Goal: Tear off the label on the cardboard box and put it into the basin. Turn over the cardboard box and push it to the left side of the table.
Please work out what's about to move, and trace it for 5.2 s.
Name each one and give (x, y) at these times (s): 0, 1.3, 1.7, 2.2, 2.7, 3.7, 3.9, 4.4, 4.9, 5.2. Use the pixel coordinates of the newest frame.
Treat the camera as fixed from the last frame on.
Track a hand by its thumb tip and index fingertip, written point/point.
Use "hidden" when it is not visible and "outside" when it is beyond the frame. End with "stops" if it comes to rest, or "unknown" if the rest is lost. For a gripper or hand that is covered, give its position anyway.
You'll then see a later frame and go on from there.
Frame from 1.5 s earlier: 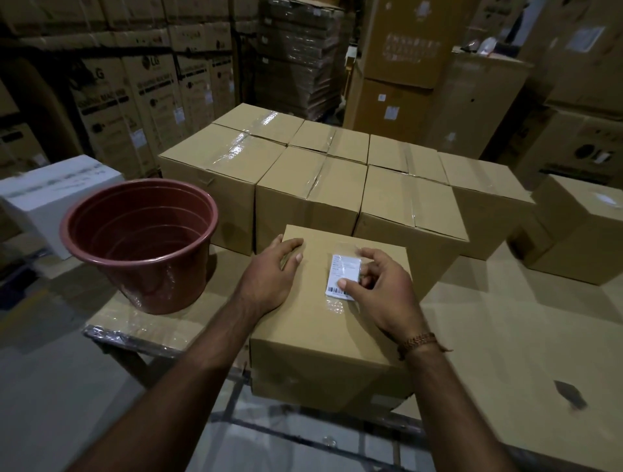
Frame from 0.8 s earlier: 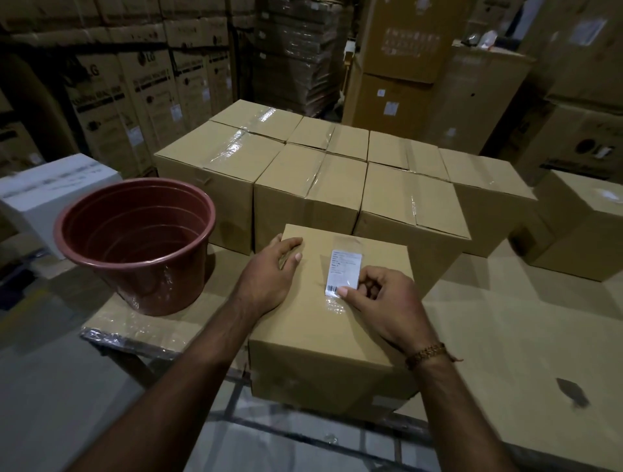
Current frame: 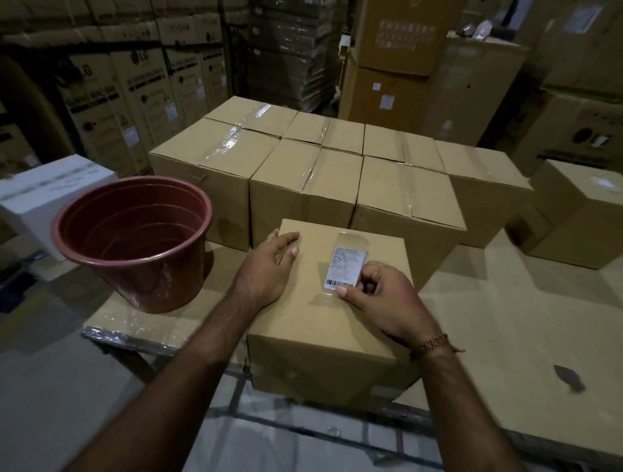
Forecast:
white barcode label with tape: (345, 269) (343, 274) (345, 268) (360, 262) (377, 255) (103, 190) (72, 188) (77, 240) stops
left hand: (295, 248)/(297, 231) (296, 248)/(297, 230) (296, 246)/(296, 230) (296, 248)/(297, 231) (296, 249)/(291, 228) (108, 194)/(99, 171) (78, 189)/(77, 175) (58, 188)/(63, 174) (130, 185)/(140, 164) (188, 210)/(197, 187)
right hand: (339, 287)/(347, 282) (338, 292)/(344, 285) (339, 291)/(340, 273) (353, 278)/(350, 262) (355, 266)/(354, 247) (164, 217)/(181, 215) (141, 213)/(152, 211) (146, 209)/(163, 201) (167, 216)/(176, 212) (223, 271)/(242, 253)

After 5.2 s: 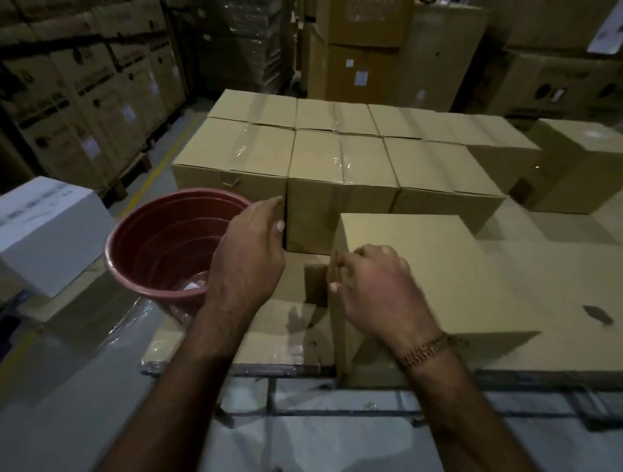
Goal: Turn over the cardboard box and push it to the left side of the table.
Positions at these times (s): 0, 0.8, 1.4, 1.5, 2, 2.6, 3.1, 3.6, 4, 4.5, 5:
brown cardboard box: (423, 292) (500, 306) (557, 305) (575, 311) (589, 290) (573, 243) (538, 218) (529, 205) (526, 203) (524, 198) (524, 198)
left hand: (277, 222)/(276, 195) (400, 293)/(380, 268) (542, 312)/(505, 272) (568, 314)/(534, 274) (601, 272)/(565, 249) (601, 244)/(547, 205) (528, 221)/(507, 188) (523, 200)/(514, 188) (521, 194)/(513, 183) (549, 182)/(543, 162) outside
right hand: (327, 279)/(334, 257) (513, 313)/(511, 265) outside outside outside outside (590, 221)/(607, 198) (581, 207)/(593, 187) (578, 202)/(588, 181) outside outside

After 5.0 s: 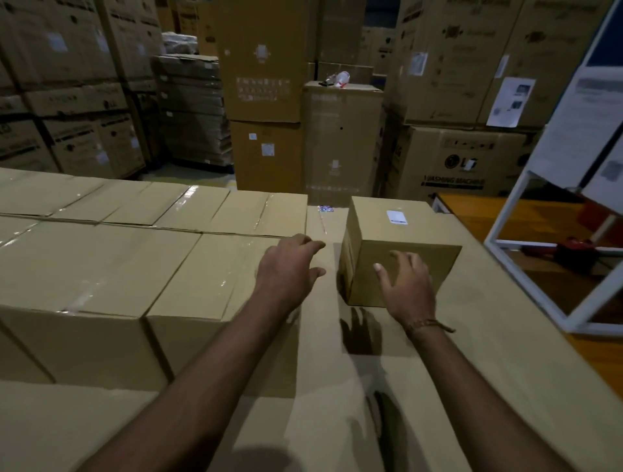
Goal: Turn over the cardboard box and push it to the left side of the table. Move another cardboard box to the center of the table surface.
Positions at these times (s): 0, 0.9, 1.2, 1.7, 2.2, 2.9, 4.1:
small brown cardboard box: (397, 250) (395, 251) (403, 260) (422, 309) (434, 382) outside outside
left hand: (326, 264)/(323, 233) (378, 254)/(372, 229) (376, 252)/(370, 236) (392, 294)/(378, 275) (400, 387)/(365, 356) outside outside
right hand: (380, 264)/(394, 254) (429, 258)/(434, 242) (446, 266)/(449, 249) (457, 328)/(493, 290) (469, 435)/(528, 372) outside outside

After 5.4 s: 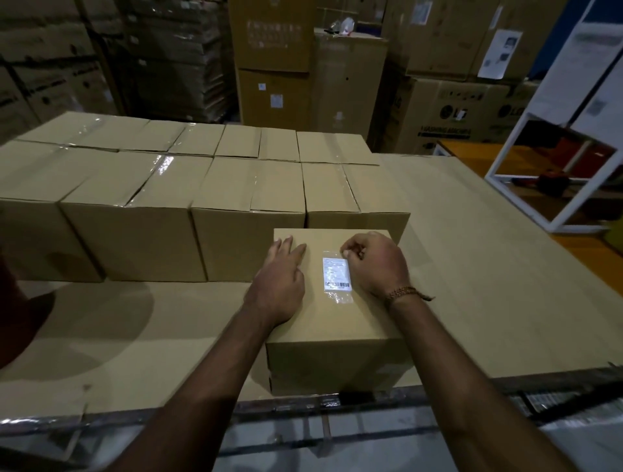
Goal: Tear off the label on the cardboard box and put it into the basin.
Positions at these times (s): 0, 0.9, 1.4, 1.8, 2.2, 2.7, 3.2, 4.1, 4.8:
right hand: (350, 250)/(344, 252) (349, 248)/(346, 251) (343, 250)/(341, 247) (345, 249)/(345, 253) (337, 252)/(339, 241) (335, 277)/(362, 245) (340, 286)/(350, 271) (339, 289)/(349, 266) (341, 291)/(354, 261)

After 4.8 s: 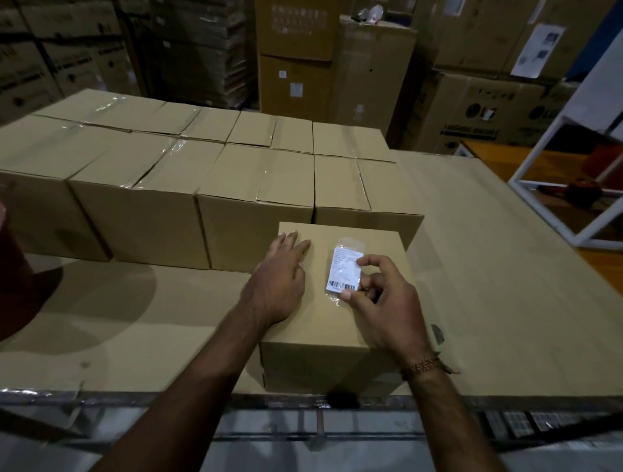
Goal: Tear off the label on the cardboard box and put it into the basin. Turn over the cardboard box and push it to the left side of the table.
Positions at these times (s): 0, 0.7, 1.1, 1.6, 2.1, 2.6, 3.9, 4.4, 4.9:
white barcode label with tape: (345, 270) (353, 263) (350, 269) (331, 267) (115, 253) outside outside stops
left hand: (298, 262)/(306, 236) (298, 262)/(306, 235) (293, 260)/(297, 243) (228, 262)/(229, 239) outside outside outside outside outside
right hand: (343, 293)/(360, 263) (353, 285)/(369, 257) (361, 283)/(367, 261) (347, 274)/(341, 271) (116, 263)/(112, 257) outside outside outside (22, 253)/(29, 249)

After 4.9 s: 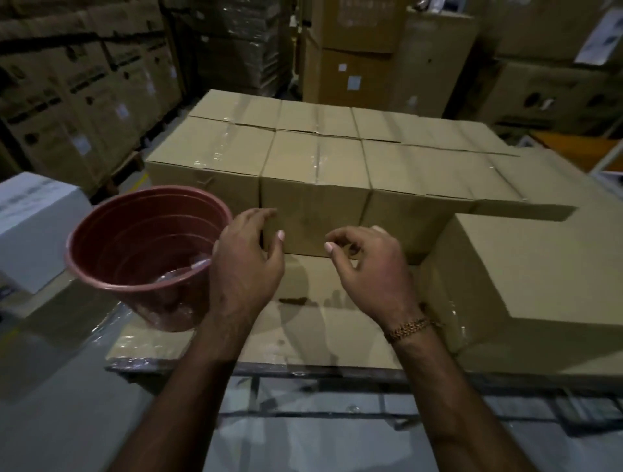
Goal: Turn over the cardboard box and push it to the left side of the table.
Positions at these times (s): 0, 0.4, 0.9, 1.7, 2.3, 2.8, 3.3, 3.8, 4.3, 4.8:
small brown cardboard box: (531, 290) (531, 290) (525, 290) (553, 281) (622, 306) (611, 285) (605, 258) (559, 220) (529, 185) (509, 173)
left hand: (278, 233)/(273, 210) (436, 271)/(424, 247) (479, 283)/(466, 258) (598, 349)/(556, 277) outside outside outside (601, 177)/(597, 169) (545, 152)/(532, 143) (527, 159)/(514, 145)
right hand: (333, 241)/(329, 238) (486, 291)/(496, 274) (503, 302)/(529, 272) outside outside outside outside outside (589, 172)/(608, 160) (561, 162)/(578, 150)

